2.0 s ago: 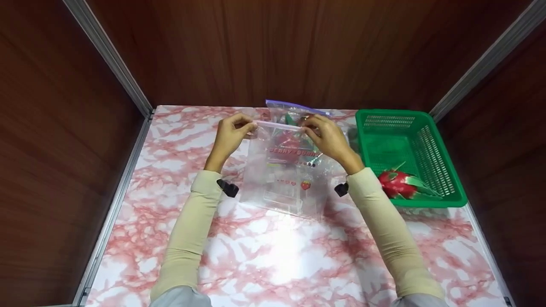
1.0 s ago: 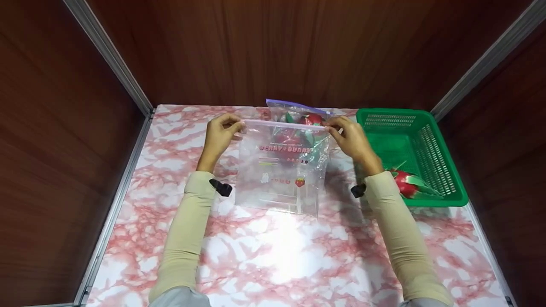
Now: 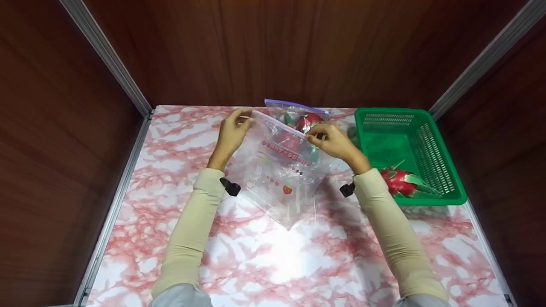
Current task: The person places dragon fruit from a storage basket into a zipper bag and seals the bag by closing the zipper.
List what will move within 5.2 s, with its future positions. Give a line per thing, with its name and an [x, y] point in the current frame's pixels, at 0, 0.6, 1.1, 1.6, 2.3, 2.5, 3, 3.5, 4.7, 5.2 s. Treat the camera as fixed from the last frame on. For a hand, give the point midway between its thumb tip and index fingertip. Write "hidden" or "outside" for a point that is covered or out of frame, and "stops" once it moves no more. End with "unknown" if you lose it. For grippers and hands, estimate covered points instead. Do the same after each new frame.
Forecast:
clear printed zipper bag with pink seal: [278, 166] [269, 150] [269, 150] [273, 151] [270, 146] [267, 148] [266, 148] [264, 148] [260, 147] [258, 147]
left hand: [257, 112] [283, 126] [285, 128] [286, 132] [262, 128] [254, 128] [260, 131] [265, 130] [260, 129] [259, 129]
right hand: [310, 136] [300, 137] [295, 138] [289, 138] [303, 136] [306, 137] [304, 139] [306, 135] [356, 133] [370, 136]

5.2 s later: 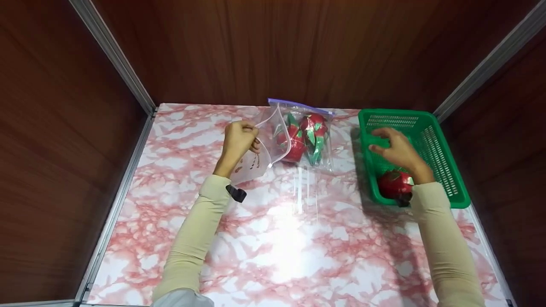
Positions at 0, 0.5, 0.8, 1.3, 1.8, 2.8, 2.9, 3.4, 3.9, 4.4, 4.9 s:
red dragon fruit: [397, 184] [397, 184] [397, 184] [397, 184] [396, 183] [395, 182] [395, 181] [396, 171] [396, 157] [393, 145] [378, 138]
right hand: [374, 138] [385, 144] [390, 152] [398, 163] [401, 178] [401, 181] [401, 181] [401, 170] [401, 155] [397, 144] [381, 135]

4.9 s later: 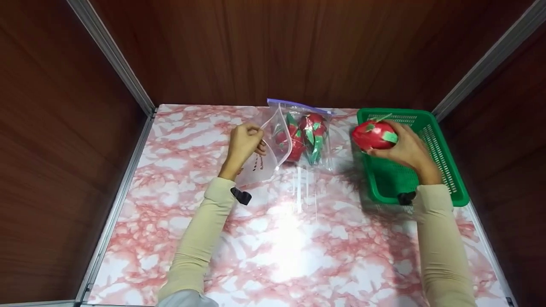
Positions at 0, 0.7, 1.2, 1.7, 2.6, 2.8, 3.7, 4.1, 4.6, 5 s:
clear printed zipper bag with pink seal: [265, 148] [270, 149] [273, 149] [275, 150] [274, 157] [275, 158] [267, 161] [263, 161] stops
red dragon fruit: [375, 136] [353, 127] [336, 125] [323, 125] [305, 131] [303, 132] [295, 141] [290, 144] [284, 148] [280, 155]
left hand: [268, 129] [274, 129] [277, 128] [281, 130] [284, 130] [285, 130] [284, 132] [284, 132] [285, 133] [288, 133]
right hand: [380, 133] [357, 125] [341, 123] [329, 124] [311, 130] [309, 131] [298, 140] [295, 142] stops

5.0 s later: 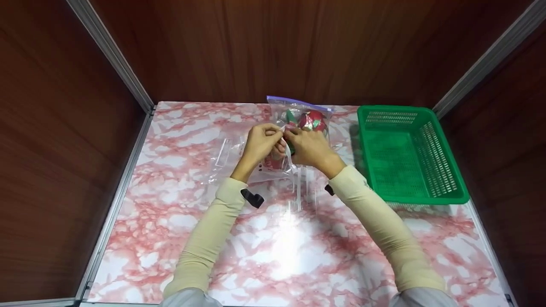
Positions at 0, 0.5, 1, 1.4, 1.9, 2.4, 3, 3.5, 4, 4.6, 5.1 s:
clear printed zipper bag with pink seal: [258, 159] [260, 160] [262, 162] [263, 162] [264, 165] [265, 166] [267, 170] [272, 174] [279, 175] [285, 169] [287, 162]
red dragon fruit: [280, 153] [277, 159] [277, 162] [277, 163] [278, 164] [277, 168] [277, 169] [278, 171] [278, 172] [276, 177] [281, 178]
left hand: [288, 131] [288, 132] [285, 133] [285, 134] [287, 135] [283, 128] [289, 132] [288, 140] [278, 135] [265, 124] [251, 127]
right hand: [294, 143] [290, 149] [289, 144] [299, 140] [299, 166] [299, 173] [302, 176] [309, 171] [317, 161] [329, 143] [338, 135]

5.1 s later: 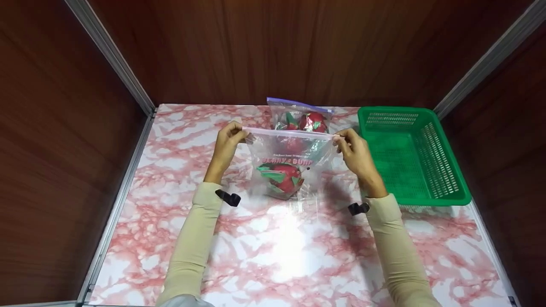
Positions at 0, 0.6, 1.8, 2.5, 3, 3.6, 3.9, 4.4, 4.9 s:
clear printed zipper bag with pink seal: [288, 164] [292, 159] stops
red dragon fruit: [282, 180] [288, 173] stops
left hand: [252, 129] [254, 132] [323, 109] [346, 124] [347, 131] [344, 131] [342, 131] [333, 129] [325, 129]

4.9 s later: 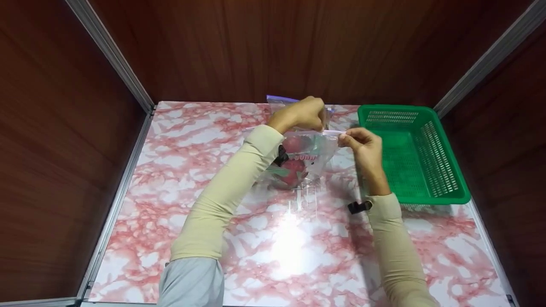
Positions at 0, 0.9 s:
left hand: [325, 127] [309, 124]

